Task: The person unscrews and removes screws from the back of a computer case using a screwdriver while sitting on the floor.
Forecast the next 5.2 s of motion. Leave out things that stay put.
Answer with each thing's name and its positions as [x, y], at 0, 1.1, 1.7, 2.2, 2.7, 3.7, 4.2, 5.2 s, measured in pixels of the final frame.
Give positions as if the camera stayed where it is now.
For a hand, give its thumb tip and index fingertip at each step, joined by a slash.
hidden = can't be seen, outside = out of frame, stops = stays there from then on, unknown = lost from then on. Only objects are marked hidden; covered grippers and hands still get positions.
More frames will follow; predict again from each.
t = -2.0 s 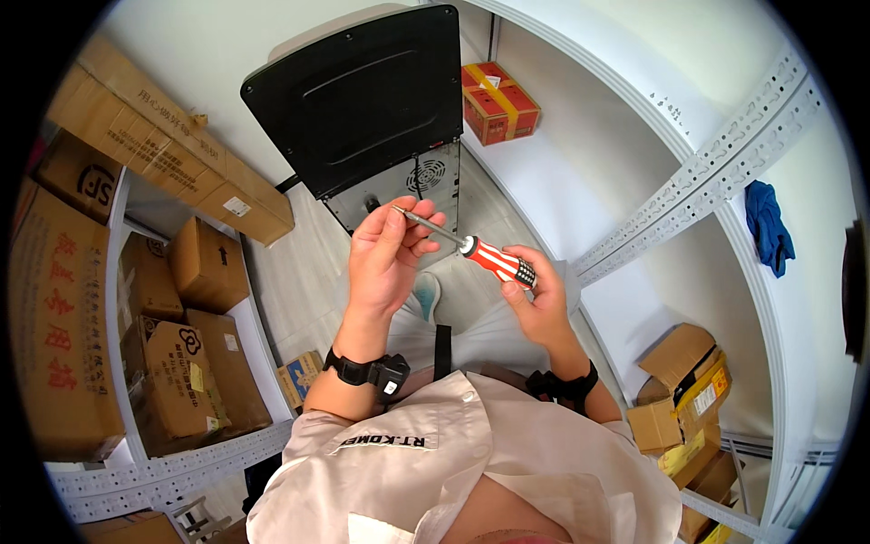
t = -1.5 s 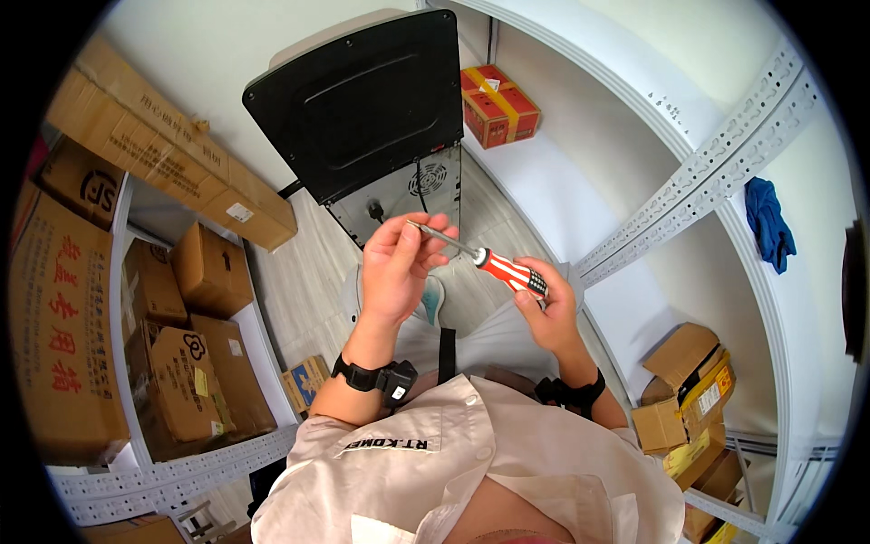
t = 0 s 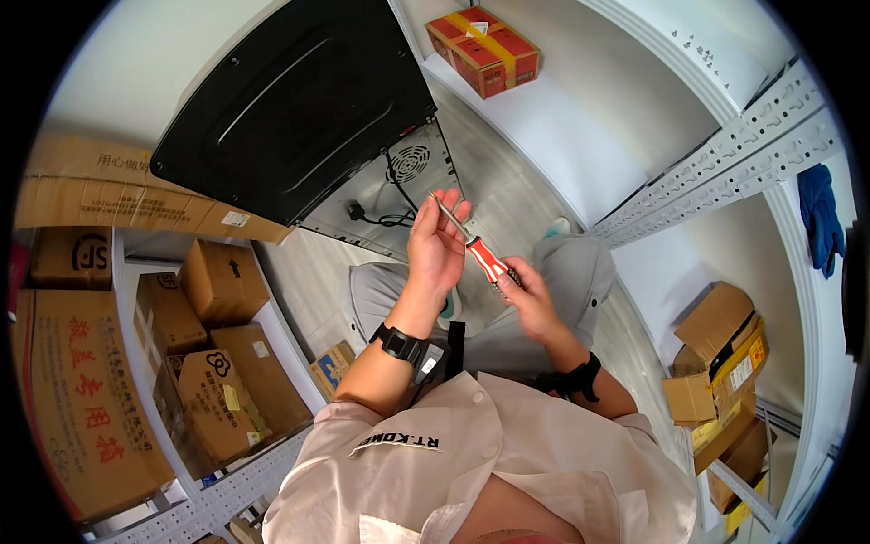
red and white flag-pattern screwdriver: [476, 246] [484, 241] [475, 217] [475, 214] [473, 212] [470, 210] stops
small silver screw: [431, 193] [441, 193] hidden hidden hidden hidden [450, 178] [449, 175]
left hand: [429, 201]/[440, 193] [438, 197]/[450, 194] [446, 183]/[452, 186] [451, 181]/[455, 186] [451, 177]/[454, 182] [448, 180]/[451, 182] [460, 191]/[463, 194] [458, 185]/[462, 187]
right hand: [501, 274]/[496, 268] [498, 270]/[505, 256] [486, 237]/[492, 228] [492, 227]/[485, 230] [487, 225]/[480, 228] [486, 223]/[481, 227] [484, 224]/[496, 220] [501, 218]/[483, 228]

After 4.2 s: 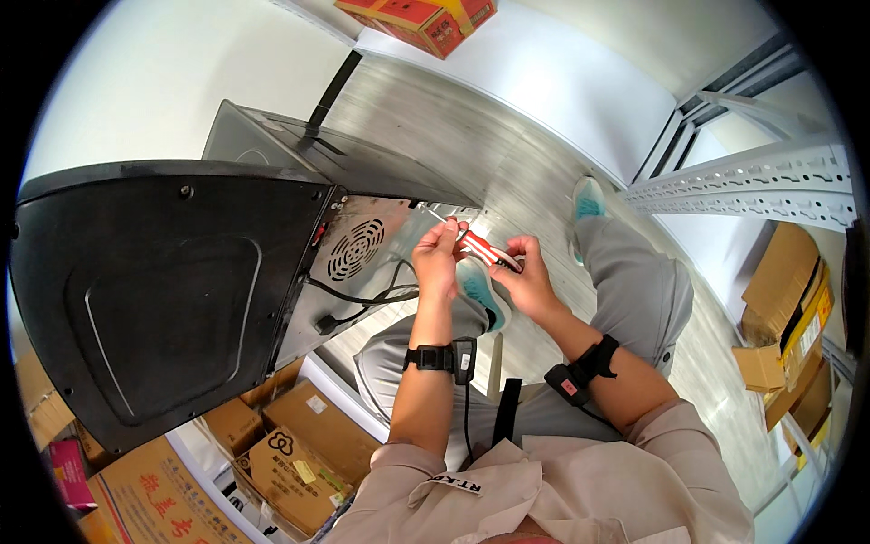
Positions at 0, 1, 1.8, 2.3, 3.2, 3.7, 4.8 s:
right hand: [494, 259]/[509, 244] [514, 245]/[495, 262] [503, 252]/[505, 246] [510, 245]/[499, 253] [497, 255]/[509, 237] [493, 258]/[501, 240] [490, 259]/[506, 238]

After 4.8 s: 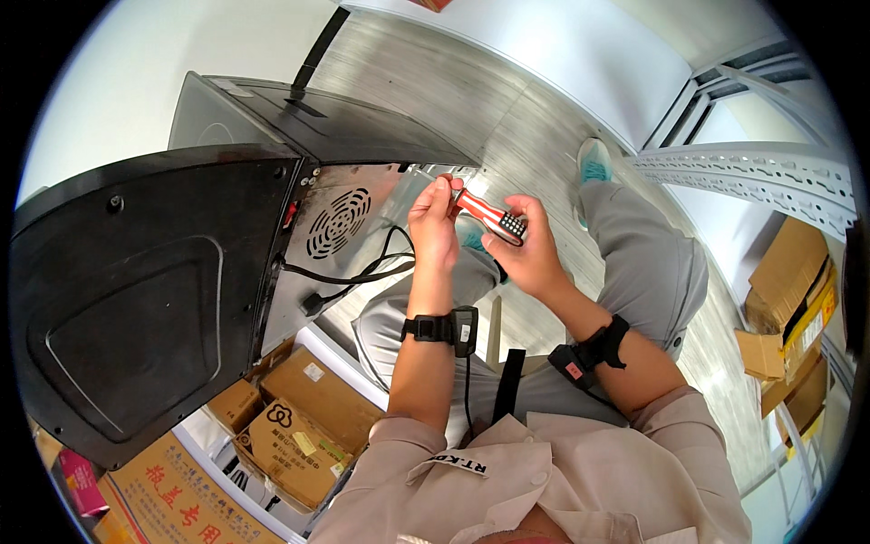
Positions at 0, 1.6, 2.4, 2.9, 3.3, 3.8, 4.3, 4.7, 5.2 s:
red and white flag-pattern screwdriver: [468, 201] [472, 196] [468, 200] [480, 205] [458, 252] [450, 469] [521, 540] [505, 514] outside
small silver screw: [417, 171] hidden hidden hidden hidden [330, 543] outside outside hidden
left hand: [439, 180]/[450, 177] [425, 173]/[430, 166] [425, 166]/[424, 173] [439, 170]/[440, 172] [396, 210]/[399, 184] [340, 543]/[316, 540] outside outside unknown
right hand: [491, 227]/[508, 205] [511, 203]/[501, 211] [517, 203]/[500, 228] [527, 209]/[512, 228] [471, 292]/[472, 283] [475, 495]/[469, 467] [518, 543]/[522, 532] [516, 537]/[502, 506] outside

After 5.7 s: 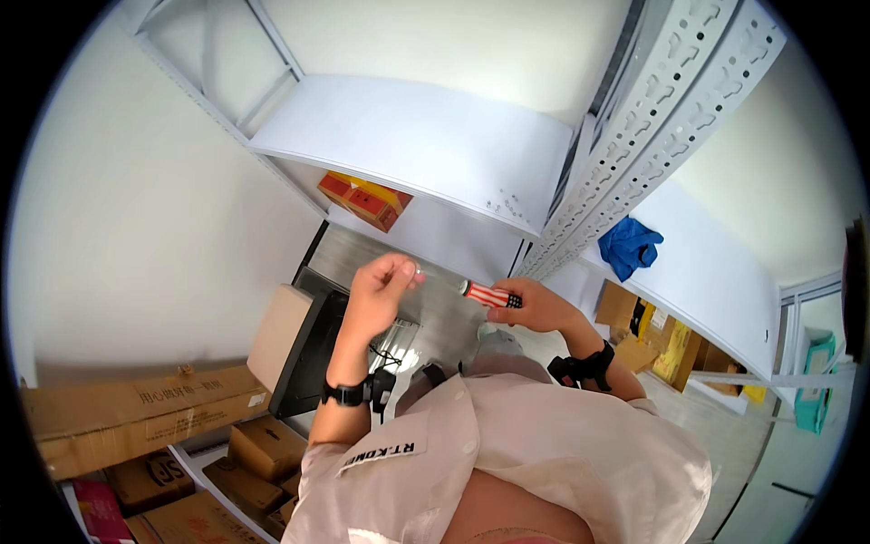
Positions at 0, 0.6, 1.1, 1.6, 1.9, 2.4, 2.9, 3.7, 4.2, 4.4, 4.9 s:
red and white flag-pattern screwdriver: [474, 291] [554, 268] [550, 267] [531, 256] [477, 243] [395, 282] [367, 312] [411, 321] [436, 336] [443, 357] [443, 356]
small silver screw: [419, 272] [488, 212] hidden hidden hidden hidden hidden hidden hidden hidden hidden
small silver screw: hidden hidden [485, 211] [444, 214] [404, 217] [329, 279] [303, 309] [364, 311] [406, 338] [407, 353] [417, 346]
left hand: [411, 264]/[417, 270] [489, 217]/[482, 207] [488, 213]/[485, 208] [467, 205]/[470, 204] [395, 221]/[403, 213] [323, 284]/[329, 276] [302, 312]/[305, 305] [365, 314]/[366, 310] [406, 341]/[404, 338] [409, 354]/[407, 350] [414, 347]/[417, 346]
right hand: [492, 318]/[494, 310] [560, 288]/[558, 275] [560, 286]/[555, 272] [544, 275]/[539, 259] [493, 261]/[485, 237] [421, 302]/[413, 273] [394, 327]/[385, 299] [433, 332]/[428, 322] [451, 337]/[448, 333] [456, 359]/[454, 353] [454, 367]/[452, 356]

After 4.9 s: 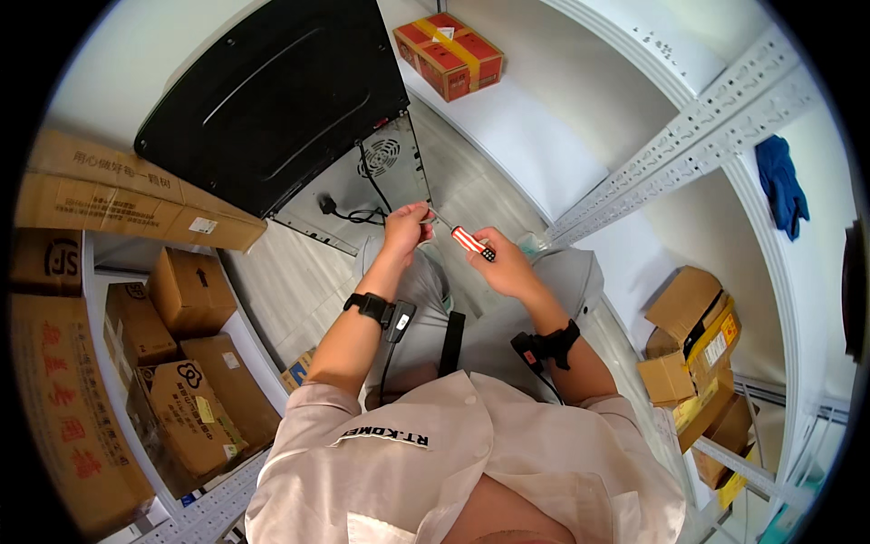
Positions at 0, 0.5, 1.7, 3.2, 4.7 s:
red and white flag-pattern screwdriver: [461, 235] [454, 216] [446, 213] stops
small silver screw: [428, 205] hidden hidden [421, 186] [423, 186]
right hand: [471, 255]/[475, 240] [460, 228]/[462, 224] [456, 223]/[454, 219] [474, 223]/[472, 230] [465, 223]/[457, 232]

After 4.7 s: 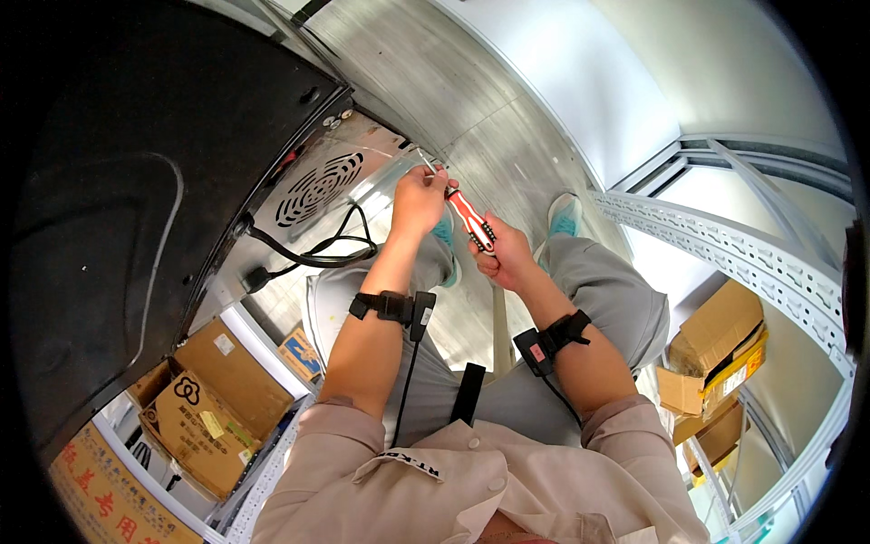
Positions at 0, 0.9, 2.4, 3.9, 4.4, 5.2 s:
left hand: [443, 170]/[443, 177] [443, 171]/[444, 182] [440, 167]/[441, 177] [443, 170]/[434, 174] [444, 170]/[432, 170] [443, 170]/[424, 163]
right hand: [485, 215]/[472, 227] [478, 219]/[488, 214] [489, 212]/[474, 221] [497, 211]/[495, 207] [481, 215]/[486, 209] [485, 209]/[486, 212]

